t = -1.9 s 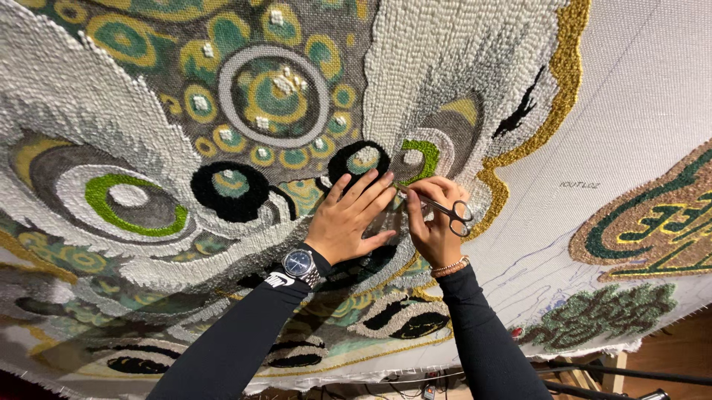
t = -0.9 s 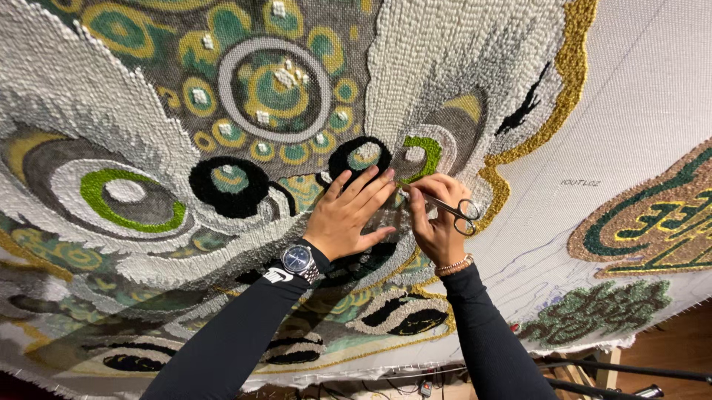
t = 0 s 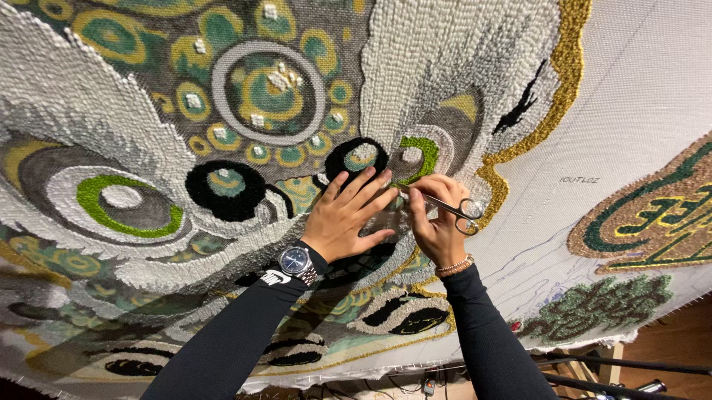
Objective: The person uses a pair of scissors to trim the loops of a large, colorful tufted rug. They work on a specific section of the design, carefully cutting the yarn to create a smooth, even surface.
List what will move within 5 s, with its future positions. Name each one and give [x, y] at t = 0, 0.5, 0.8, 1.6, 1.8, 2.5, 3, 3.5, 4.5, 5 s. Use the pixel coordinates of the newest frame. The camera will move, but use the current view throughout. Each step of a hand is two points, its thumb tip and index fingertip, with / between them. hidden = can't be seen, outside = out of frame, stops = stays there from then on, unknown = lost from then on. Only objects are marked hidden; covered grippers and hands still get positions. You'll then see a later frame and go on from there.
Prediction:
small silver scissors: [445, 206] [486, 194] [478, 194] [468, 194] [477, 195] [496, 189] [482, 190] stops
left hand: [392, 233]/[395, 187] [397, 232]/[389, 185] [398, 227]/[400, 181] [403, 204]/[411, 164] [402, 203]/[413, 165] [393, 207]/[411, 171] [397, 199]/[419, 154] stops
right hand: [415, 193]/[417, 188] [471, 185]/[463, 185] [462, 186]/[453, 186] [437, 189]/[438, 185] [442, 189]/[442, 185] [462, 178]/[463, 172] [450, 177]/[451, 170] stops

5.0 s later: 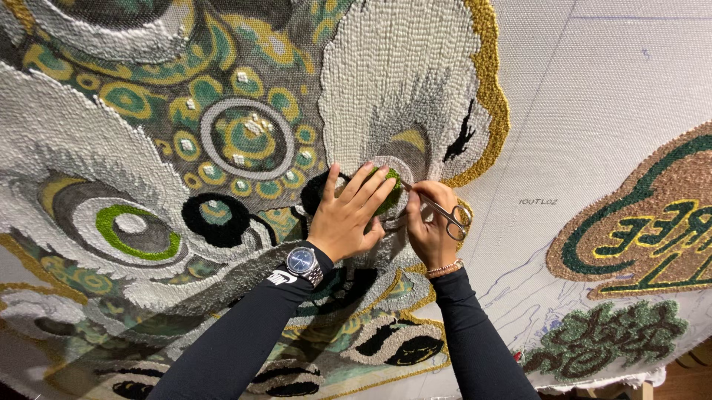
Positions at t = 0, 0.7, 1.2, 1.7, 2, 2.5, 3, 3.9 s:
small silver scissors: [439, 209] [437, 208] [443, 212] [439, 210] [456, 202] [473, 195] [420, 225] [435, 258]
left hand: [376, 218]/[390, 178] [376, 220]/[393, 181] [375, 218]/[389, 177] [375, 219]/[392, 177] [378, 218]/[394, 178] [372, 230]/[374, 192] [396, 254]/[388, 254] [403, 268]/[407, 263]
right hand: [413, 195]/[416, 187] [412, 197]/[415, 189] [415, 197]/[419, 189] [413, 197]/[416, 191] [428, 192]/[428, 189] [466, 194]/[456, 203] [429, 236]/[419, 228] [485, 251]/[474, 247]

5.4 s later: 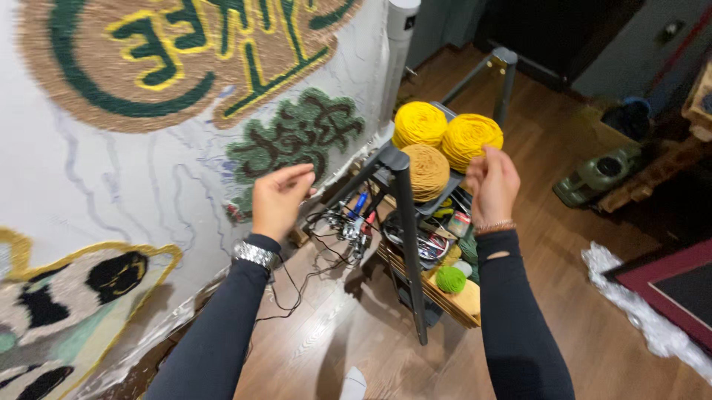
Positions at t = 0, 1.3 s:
left hand: [310, 177]/[312, 169] [332, 208]/[328, 189]
right hand: [491, 151]/[483, 149] [537, 177]/[485, 168]

